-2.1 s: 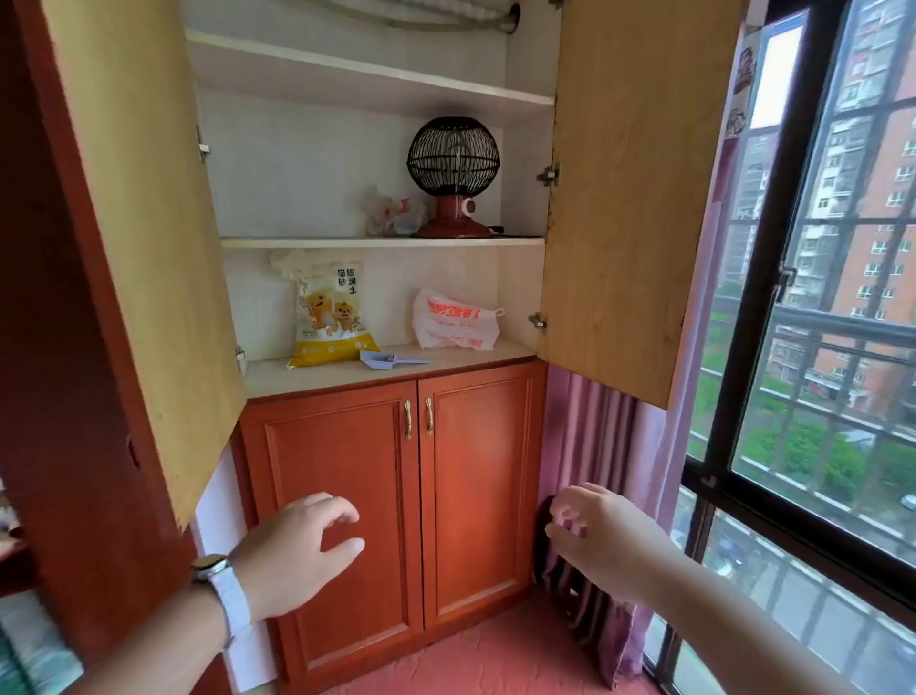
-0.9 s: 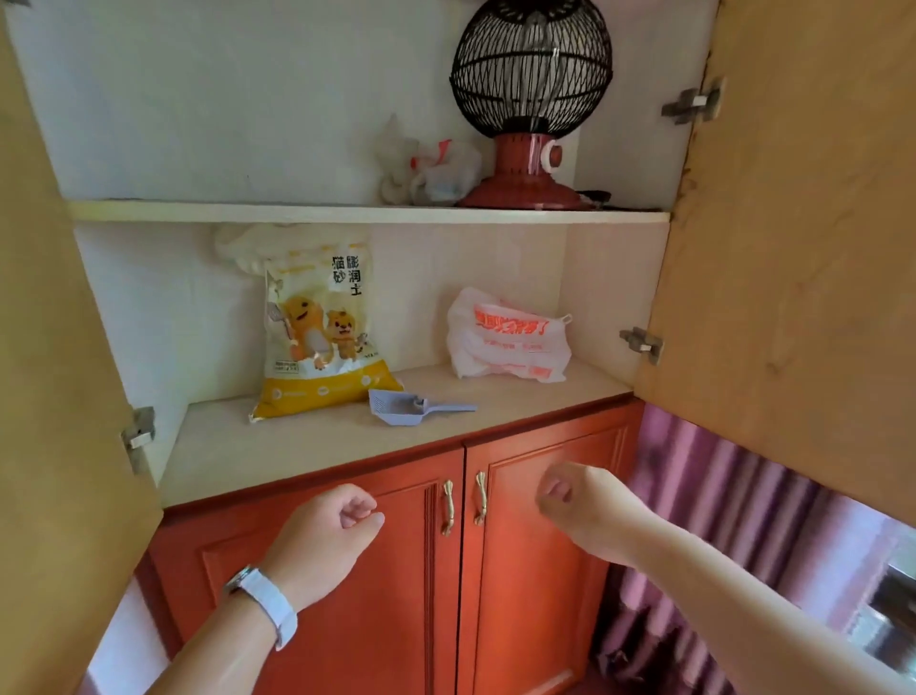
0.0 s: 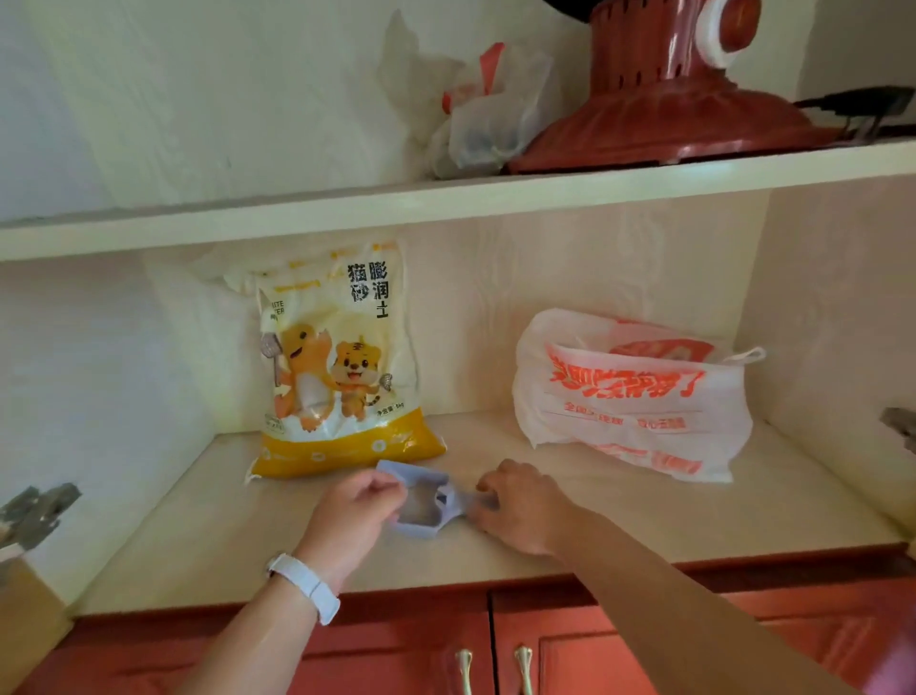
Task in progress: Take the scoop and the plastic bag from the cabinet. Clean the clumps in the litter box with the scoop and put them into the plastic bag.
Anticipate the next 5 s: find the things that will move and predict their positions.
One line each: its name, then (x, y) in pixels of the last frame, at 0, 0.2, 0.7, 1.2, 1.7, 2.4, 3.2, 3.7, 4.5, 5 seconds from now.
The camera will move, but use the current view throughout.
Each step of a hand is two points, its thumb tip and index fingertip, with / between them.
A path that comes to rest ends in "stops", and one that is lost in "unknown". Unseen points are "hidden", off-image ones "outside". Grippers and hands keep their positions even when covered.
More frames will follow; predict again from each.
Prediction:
lavender slotted litter scoop: (441, 502) (442, 496) (537, 441) (679, 441) (717, 449) (778, 457) (879, 665) hidden hidden hidden
white plastic bag with orange print: (633, 394) (633, 394) (633, 394) (621, 388) (610, 408) (613, 403) (599, 491) outside hidden hidden
left hand: (406, 493)/(408, 497) (417, 469)/(419, 473) (469, 357)/(471, 361) (599, 369)/(542, 350) (543, 422)/(545, 422) (557, 411)/(561, 401) (521, 496)/(520, 463) outside unknown
right hand: (469, 505)/(483, 495) (468, 501)/(487, 504) (576, 482)/(592, 488) (714, 504)/(728, 526) (743, 518)/(763, 544) (772, 509)/(788, 536) outside unknown

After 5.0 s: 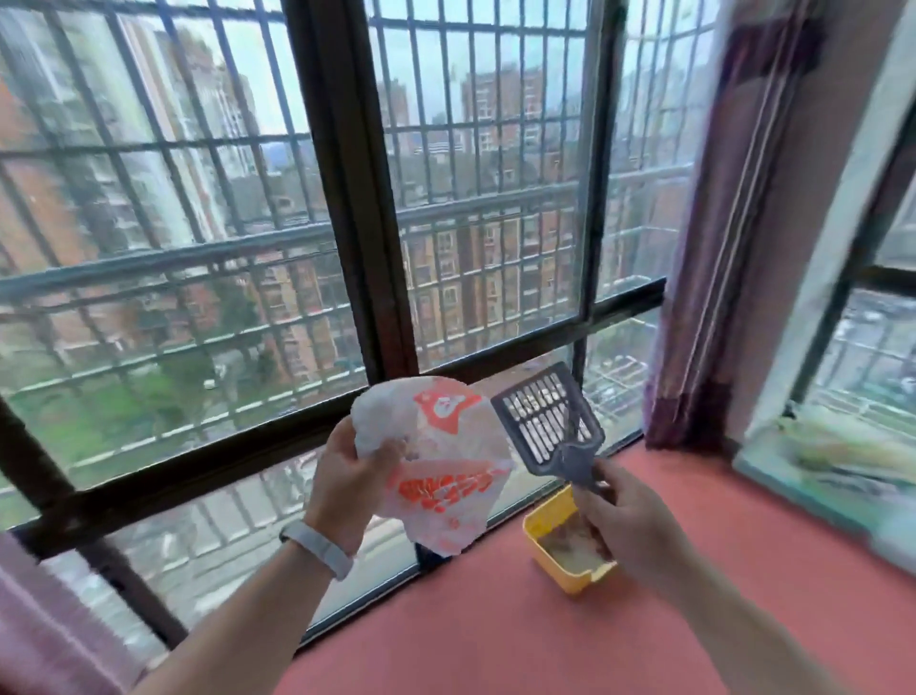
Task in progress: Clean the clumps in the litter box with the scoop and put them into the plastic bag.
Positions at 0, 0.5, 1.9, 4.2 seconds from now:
lavender slotted litter scoop: (561, 440) (642, 407) (639, 352) (602, 528)
white plastic bag with orange print: (437, 459) (520, 391) (582, 353) (532, 505)
left hand: (403, 443)/(397, 419) (490, 376)/(485, 365) (565, 345)/(558, 344) (524, 520)/(520, 519)
right hand: (574, 493)/(576, 494) (649, 437)/(656, 447) (654, 365)/(653, 364) (616, 522)/(618, 528)

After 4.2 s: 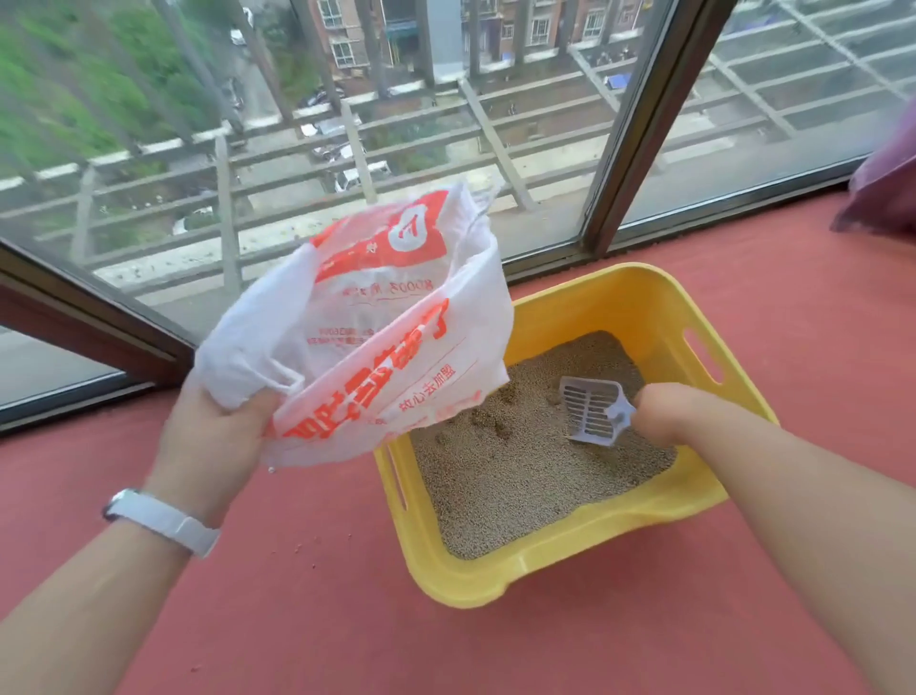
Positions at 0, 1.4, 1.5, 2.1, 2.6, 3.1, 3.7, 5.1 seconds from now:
lavender slotted litter scoop: (608, 413) (473, 428) (471, 430) (509, 432) (573, 388) (581, 369) (508, 288) (425, 343)
white plastic bag with orange print: (365, 330) (328, 337) (328, 338) (322, 343) (348, 346) (327, 372) (358, 390) (369, 420)
cluster of small brown litter clumps: (494, 423) (447, 450) (439, 452) (488, 465) (559, 403) (564, 384) (476, 310) (336, 476)
left hand: (296, 385)/(295, 370) (226, 360)/(203, 339) (221, 357)/(198, 338) (229, 362)/(211, 338) (256, 370)/(236, 337) (240, 406)/(229, 372) (253, 450)/(251, 409) (291, 452)/(292, 446)
right hand: (660, 414)/(655, 431) (493, 426)/(506, 440) (494, 428)/(502, 437) (533, 431)/(538, 444) (603, 399)/(633, 418) (604, 381)/(638, 404) (542, 296)/(586, 326) (471, 350)/(471, 347)

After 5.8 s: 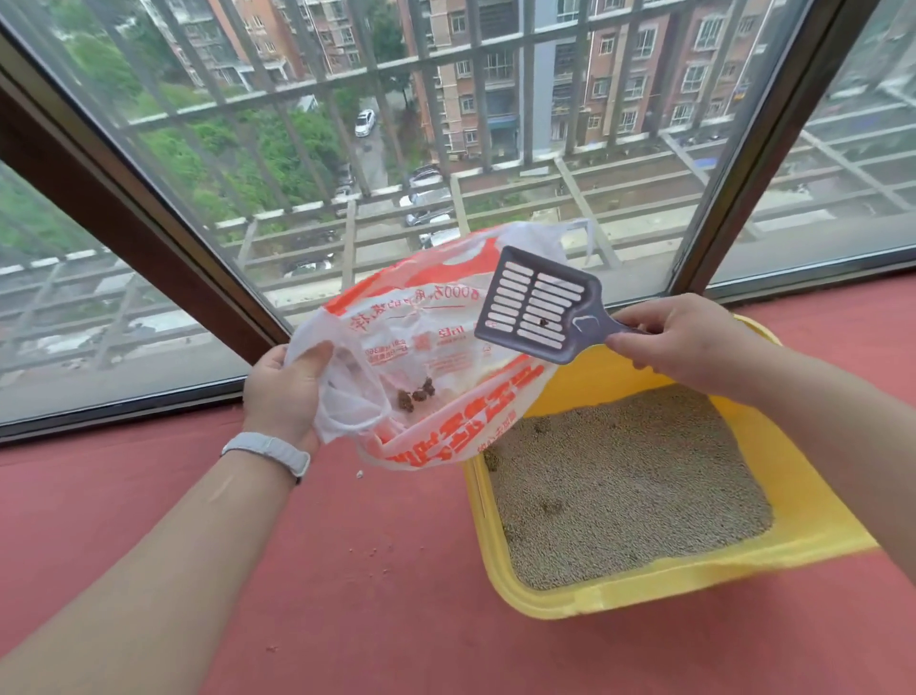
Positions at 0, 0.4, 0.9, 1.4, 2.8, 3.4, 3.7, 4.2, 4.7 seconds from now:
lavender slotted litter scoop: (561, 314) (610, 398) (641, 492) (595, 495) (544, 476) (645, 443) (671, 439) (654, 423) (636, 346)
white plastic bag with orange print: (426, 348) (439, 364) (448, 354) (435, 349) (428, 348) (433, 355) (439, 356) stops
cluster of small brown litter clumps: (415, 396) (428, 409) (439, 412) (433, 415) (427, 420) (437, 420) stops
pair of larger gray-brown litter clumps: (551, 506) (551, 506) (551, 506) (551, 506) (525, 481) (626, 441) (651, 436) (635, 426) (612, 343)
left hand: (331, 346)/(324, 351) (333, 348)/(322, 355) (348, 350)/(336, 360) (337, 361)/(331, 366) (334, 369)/(334, 371) (346, 370)/(344, 374) (354, 367)/(349, 372) (348, 366)/(348, 363) (347, 366)/(346, 363)
right hand: (606, 336)/(599, 343) (661, 406)/(671, 418) (679, 489)/(697, 505) (624, 494)/(642, 509) (571, 467)/(575, 481) (685, 446)/(690, 465) (715, 445)/(711, 461) (694, 425)/(691, 441) (686, 356)/(689, 379)

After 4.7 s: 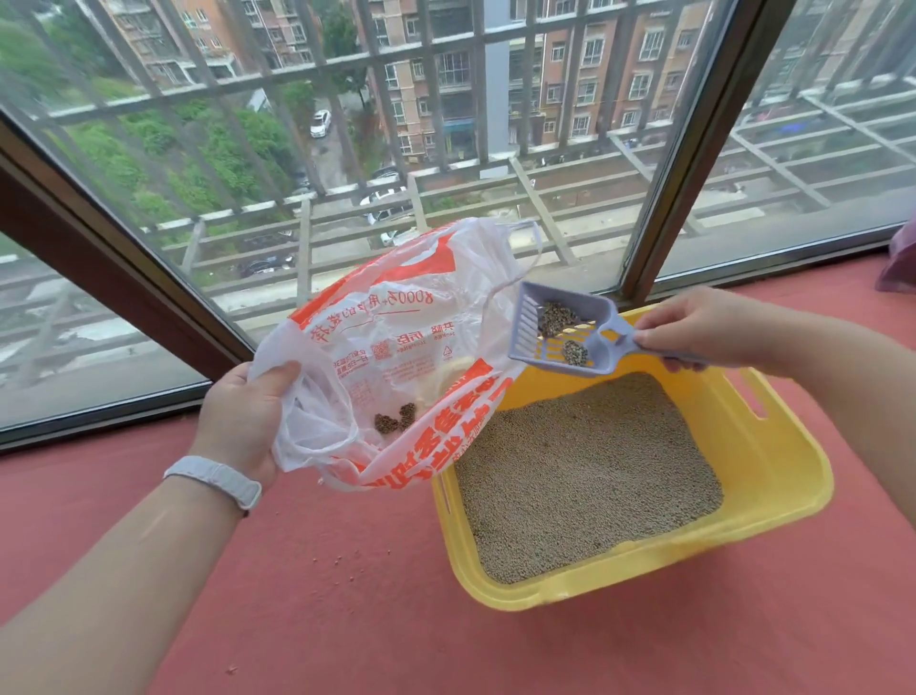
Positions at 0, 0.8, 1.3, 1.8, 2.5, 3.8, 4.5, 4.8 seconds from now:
lavender slotted litter scoop: (588, 335) (423, 343) (459, 293) (647, 434) (562, 428) (584, 438) (621, 386) (626, 383)
white plastic bag with orange print: (398, 355) (384, 365) (384, 373) (398, 365) (398, 363) (393, 368) stops
pair of larger gray-brown litter clumps: (563, 331) (389, 368) (384, 419) (399, 413) (401, 410) (399, 420) stops
single small round litter clump: hidden hidden hidden hidden hidden (562, 422) (597, 365) (598, 362)
left hand: (298, 366)/(297, 364) (291, 383)/(287, 384) (301, 387)/(289, 380) (318, 377)/(307, 372) (309, 374)/(299, 370) (302, 380)/(299, 376) stops
right hand: (635, 343)/(638, 364) (473, 334)/(469, 329) (514, 312)/(505, 321) (699, 434)/(712, 445) (600, 422)/(602, 432) (625, 436)/(629, 452) (665, 395)/(664, 410) (668, 387)/(667, 403)

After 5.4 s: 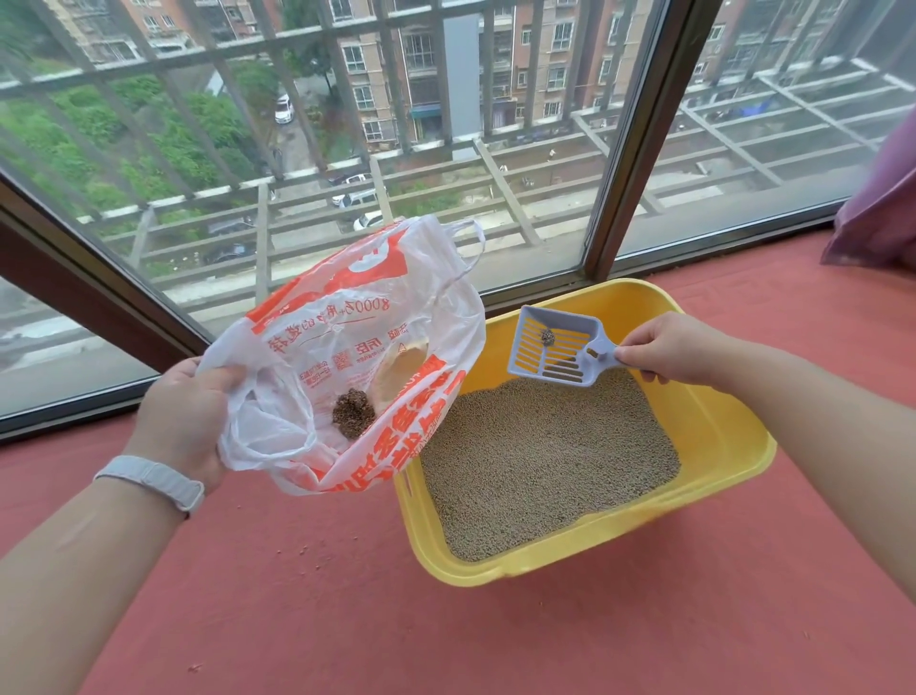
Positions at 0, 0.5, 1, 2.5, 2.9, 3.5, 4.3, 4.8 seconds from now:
lavender slotted litter scoop: (578, 351) (482, 275) (371, 322) (563, 416) (518, 435) (477, 456) (565, 393) (576, 373)
single small round litter clump: (547, 337) (448, 255) (343, 403) hidden hidden hidden hidden hidden
right hand: (619, 354)/(619, 371) (539, 284)/(538, 299) (444, 314)/(445, 311) (589, 396)/(599, 407) (529, 421)/(543, 434) (499, 438)/(521, 447) (597, 380)/(602, 395) (608, 355)/(624, 371)

